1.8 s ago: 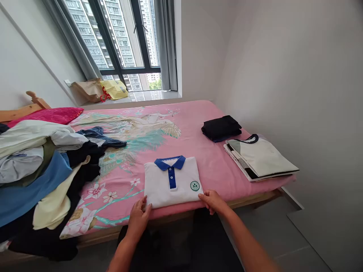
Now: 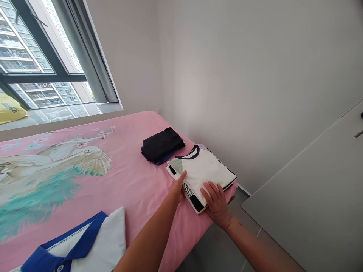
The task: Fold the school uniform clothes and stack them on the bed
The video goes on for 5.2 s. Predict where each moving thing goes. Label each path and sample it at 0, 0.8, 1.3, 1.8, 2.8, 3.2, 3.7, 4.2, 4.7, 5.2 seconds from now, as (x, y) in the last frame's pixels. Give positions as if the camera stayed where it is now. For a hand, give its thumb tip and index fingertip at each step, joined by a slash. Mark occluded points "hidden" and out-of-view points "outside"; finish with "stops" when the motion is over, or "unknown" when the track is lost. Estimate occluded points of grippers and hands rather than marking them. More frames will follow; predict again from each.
white polo shirt with blue collar: (77, 255) (77, 255) (77, 255) outside outside outside outside outside outside outside
stack of folded white shirts: (202, 175) (191, 192) (195, 196) stops
left hand: (187, 170)/(187, 172) (168, 199)/(159, 193) outside outside outside outside outside outside outside outside
right hand: (206, 199)/(200, 189) (195, 234)/(180, 221) (175, 211)/(180, 196) outside outside outside (99, 270)/(106, 241) outside outside outside/(110, 259)

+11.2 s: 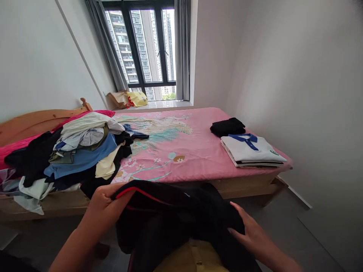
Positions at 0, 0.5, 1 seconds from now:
black jacket with red piping: (181, 215) (175, 214) (166, 215)
left hand: (137, 191)/(135, 197) (122, 179)/(120, 183) (122, 193)/(125, 195)
right hand: (234, 225)/(231, 206) (245, 164)/(244, 162) (189, 205)/(190, 185)

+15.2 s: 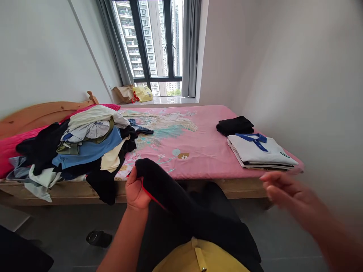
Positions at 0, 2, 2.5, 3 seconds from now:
black jacket with red piping: (190, 214) (187, 110) (190, 130) (193, 153)
right hand: (262, 190)/(257, 180) (223, 117)/(223, 117) unknown

